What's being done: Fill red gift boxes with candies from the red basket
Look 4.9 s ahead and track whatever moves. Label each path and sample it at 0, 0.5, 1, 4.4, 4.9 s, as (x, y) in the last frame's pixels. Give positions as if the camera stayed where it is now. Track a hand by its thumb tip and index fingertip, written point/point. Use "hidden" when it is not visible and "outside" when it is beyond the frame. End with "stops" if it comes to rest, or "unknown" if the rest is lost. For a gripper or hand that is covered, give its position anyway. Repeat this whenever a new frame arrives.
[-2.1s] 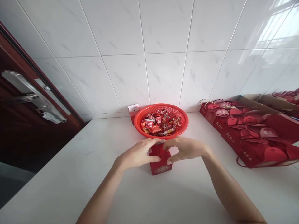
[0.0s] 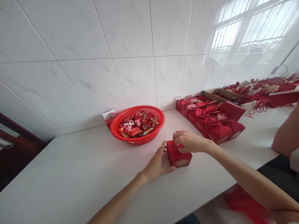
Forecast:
red gift box: (179, 155) (185, 152) (243, 155) hidden hidden
red gift box: hidden hidden hidden (95, 186) (156, 165)
left hand: (177, 169)/(169, 140) (171, 167)/(165, 143) (170, 163)/(168, 147) (89, 156)/(94, 158) (148, 146)/(161, 152)
right hand: (180, 148)/(180, 150) (191, 145)/(190, 148) (250, 146)/(250, 150) (175, 150)/(172, 151) (174, 142)/(170, 135)

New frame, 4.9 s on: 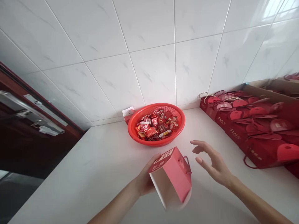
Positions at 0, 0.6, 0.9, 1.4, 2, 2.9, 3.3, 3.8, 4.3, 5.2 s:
red gift box: (171, 177) (155, 163) (156, 163) (154, 165) stops
bunch of red-wrapped candies: hidden hidden hidden hidden hidden (156, 115) (157, 116) (164, 113) stops
red and orange snack packet: hidden hidden hidden hidden (148, 132) hidden hidden hidden hidden (156, 124)
left hand: (164, 153)/(178, 162) (142, 154)/(152, 160) (146, 162)/(149, 162) (136, 167)/(149, 148) (142, 135)/(144, 128) (151, 118)/(155, 114) (158, 117)/(158, 115) (150, 120)/(151, 120) (150, 132)/(148, 124) (153, 118)/(151, 111)
right hand: (196, 155)/(192, 144) (157, 171)/(157, 152) (152, 164)/(155, 147) (174, 158)/(161, 153) (158, 115)/(156, 116) (158, 111)/(157, 112) (157, 113)/(159, 115) (164, 107)/(167, 112) (164, 108)/(166, 111) (166, 107)/(168, 109)

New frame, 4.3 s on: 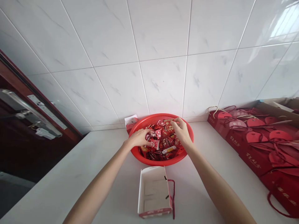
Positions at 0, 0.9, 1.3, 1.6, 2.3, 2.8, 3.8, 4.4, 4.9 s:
left hand: (152, 146)/(151, 135) (157, 130)/(155, 121) (153, 133)/(154, 127) (148, 138)/(153, 137) (143, 146)/(153, 142) (146, 153)/(148, 150) (146, 155)/(153, 149) (148, 154)/(154, 150) (153, 141)/(160, 132)

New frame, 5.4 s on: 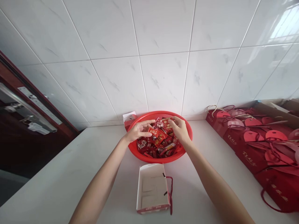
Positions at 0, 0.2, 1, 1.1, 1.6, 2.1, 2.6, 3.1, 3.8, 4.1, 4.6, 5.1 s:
red and orange snack packet: (158, 135) (158, 135) (158, 137) (158, 137) (158, 137) (159, 138) (158, 128) (156, 129) (154, 128) (154, 132) (164, 140) (164, 140)
left hand: (152, 135)/(156, 122) (151, 134)/(154, 130) (166, 123)/(158, 129) (165, 121)/(158, 128) (158, 124)/(156, 128) (159, 140)/(158, 133) (159, 127)/(158, 123) (156, 127)/(156, 120) (151, 125)/(152, 118) (152, 129)/(154, 124) (142, 129)/(145, 130) (141, 141)/(145, 137)
right hand: (169, 119)/(169, 124) (168, 119)/(167, 123) (163, 122)/(165, 128) (162, 122)/(167, 129) (165, 120)/(164, 126) (167, 119)/(166, 124) (168, 118)/(166, 122) (169, 120)/(169, 125) stops

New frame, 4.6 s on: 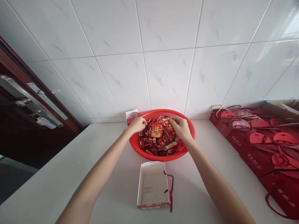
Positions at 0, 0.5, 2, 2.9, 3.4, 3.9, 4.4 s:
left hand: (144, 126)/(147, 127) (143, 138)/(147, 135) (157, 120)/(157, 119) (156, 125)/(159, 117) (150, 123)/(154, 118) (151, 138)/(154, 134) (153, 135)/(155, 128)

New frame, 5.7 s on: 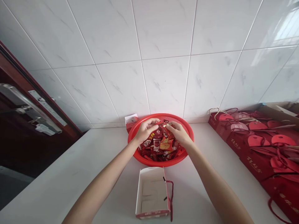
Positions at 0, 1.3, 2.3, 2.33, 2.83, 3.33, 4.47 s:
bunch of red-wrapped candies: (166, 130) (169, 128) (169, 128) (169, 128) (164, 132) (162, 151) (157, 189)
left hand: (158, 126)/(159, 121) (155, 139)/(157, 137) (151, 144)/(155, 142) (151, 143)/(155, 142) (152, 129)/(149, 125) (146, 151)/(147, 150) (139, 180)/(146, 180)
right hand: (166, 125)/(166, 128) (169, 122)/(169, 126) (169, 122)/(169, 125) (170, 122)/(169, 126) (164, 124)/(165, 128) (166, 141)/(165, 144) (149, 183)/(154, 190)

